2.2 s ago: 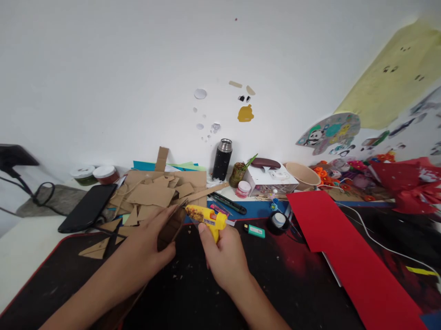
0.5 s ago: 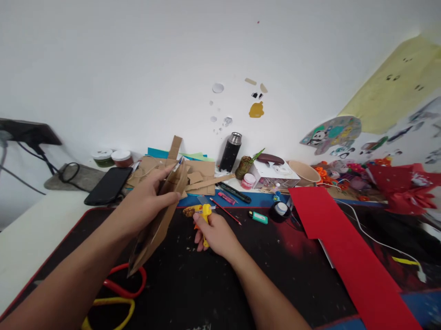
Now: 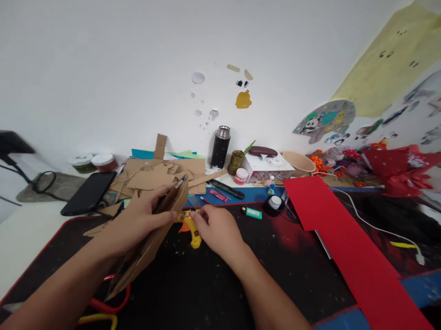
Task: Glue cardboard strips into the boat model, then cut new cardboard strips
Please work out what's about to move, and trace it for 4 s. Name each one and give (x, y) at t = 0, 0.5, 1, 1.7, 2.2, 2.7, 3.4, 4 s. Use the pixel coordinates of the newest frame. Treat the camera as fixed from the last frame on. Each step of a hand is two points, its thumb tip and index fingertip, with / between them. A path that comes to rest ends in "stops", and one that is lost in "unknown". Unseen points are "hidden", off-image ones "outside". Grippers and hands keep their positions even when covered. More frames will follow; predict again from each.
yellow hot glue gun: (190, 222) (198, 238) (198, 238) (198, 238) hidden hidden hidden hidden
cardboard boat model: (152, 240) (167, 254) (175, 232) (188, 242) (191, 249) (190, 252) (189, 255) (188, 256)
left hand: (179, 210)/(180, 184) (188, 230)/(200, 204) (192, 221)/(196, 191) (193, 208)/(199, 202) (191, 209)/(194, 200) stops
right hand: (190, 213)/(196, 221) (210, 190)/(203, 200) (208, 189)/(200, 201) (199, 201)/(196, 208) (196, 205)/(193, 210) stops

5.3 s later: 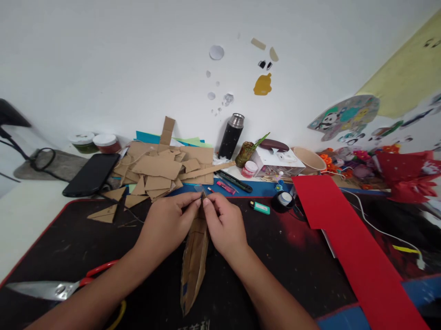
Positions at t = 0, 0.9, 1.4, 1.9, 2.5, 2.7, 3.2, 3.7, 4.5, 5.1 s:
left hand: (198, 199)/(207, 197) (198, 200)/(207, 198) (200, 200)/(207, 197) (207, 199)/(208, 200) (208, 199)/(207, 198) (209, 198)/(207, 191) (208, 199)/(202, 199) (208, 199)/(203, 201) (210, 199)/(207, 202) (212, 201)/(208, 204)
right hand: (206, 201)/(200, 207) (206, 201)/(201, 209) (206, 200)/(202, 210) (207, 199)/(203, 210) (208, 198)/(205, 209) (209, 199)/(206, 210) (209, 198)/(206, 210) (209, 199)/(207, 211) (211, 199)/(210, 213) (211, 199)/(211, 213)

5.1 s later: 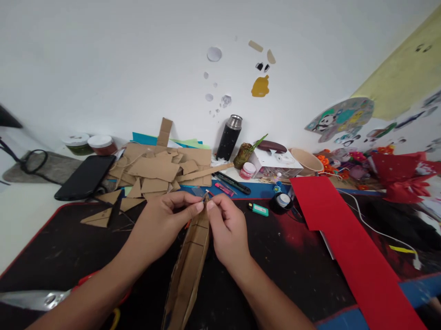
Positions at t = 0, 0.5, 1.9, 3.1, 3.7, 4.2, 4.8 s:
right hand: (209, 203)/(208, 217) (209, 202)/(209, 218) (209, 203)/(209, 218) (206, 203)/(206, 213) (204, 207)/(203, 210) stops

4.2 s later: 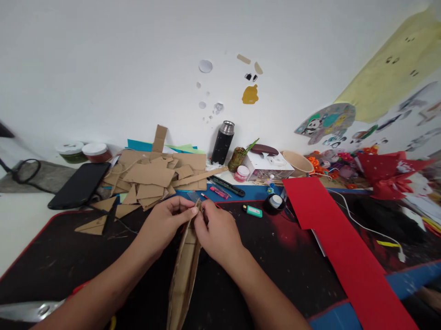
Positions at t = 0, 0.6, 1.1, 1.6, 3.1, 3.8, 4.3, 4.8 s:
cardboard boat model: (184, 270) (186, 270) (187, 272) (188, 272) (189, 271) (198, 265) (191, 268) (186, 270)
left hand: (201, 209)/(196, 208) (204, 210)/(198, 210) (204, 210)/(199, 210) (205, 211)/(198, 211) (201, 209)/(203, 206) (197, 197)/(199, 199) (197, 202)/(198, 204) (196, 204)/(192, 208)
right hand: (197, 213)/(198, 214) (199, 212)/(198, 213) (198, 212)/(198, 213) (198, 213)/(198, 214) (198, 212)/(198, 213) (199, 204)/(197, 213) (191, 211)/(193, 221) (187, 216)/(188, 222)

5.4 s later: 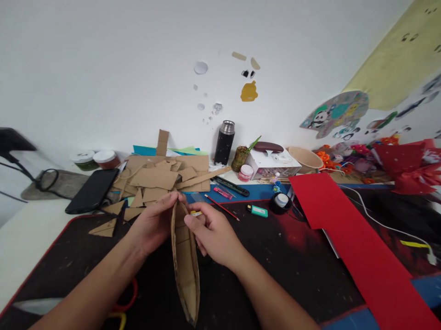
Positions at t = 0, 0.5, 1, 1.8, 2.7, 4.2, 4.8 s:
yellow hot glue gun: (196, 214) (196, 214) (196, 214) (196, 214) (196, 214) (196, 214) (192, 223)
cardboard boat model: (185, 259) (175, 248) (169, 259) (193, 218) (192, 220) (144, 192) (140, 194)
left hand: (180, 196)/(181, 200) (168, 187)/(165, 190) (169, 182)/(174, 179) (198, 210)/(194, 202) (196, 207)/(192, 212) (148, 187)/(150, 189) (141, 185)/(143, 186)
right hand: (182, 216)/(182, 214) (174, 222)/(177, 224) (167, 233)/(178, 240) (200, 198)/(201, 210) (199, 198)/(201, 209) (197, 208)/(199, 213) (189, 235)/(203, 226)

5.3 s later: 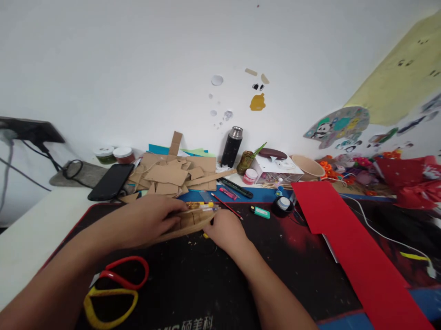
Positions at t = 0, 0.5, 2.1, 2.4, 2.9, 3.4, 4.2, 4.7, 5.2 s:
cardboard boat model: (167, 213) (180, 245) (181, 241) stops
large cardboard sheet: (178, 162) (178, 162) hidden (181, 156) (178, 157) (170, 153) (170, 153) (172, 152) (174, 151)
right hand: (204, 223)/(208, 220) (213, 206)/(212, 210) (197, 213)/(198, 215) (196, 215)/(197, 217) (196, 215)/(196, 217) (199, 212)/(197, 214) (197, 212)/(196, 215) stops

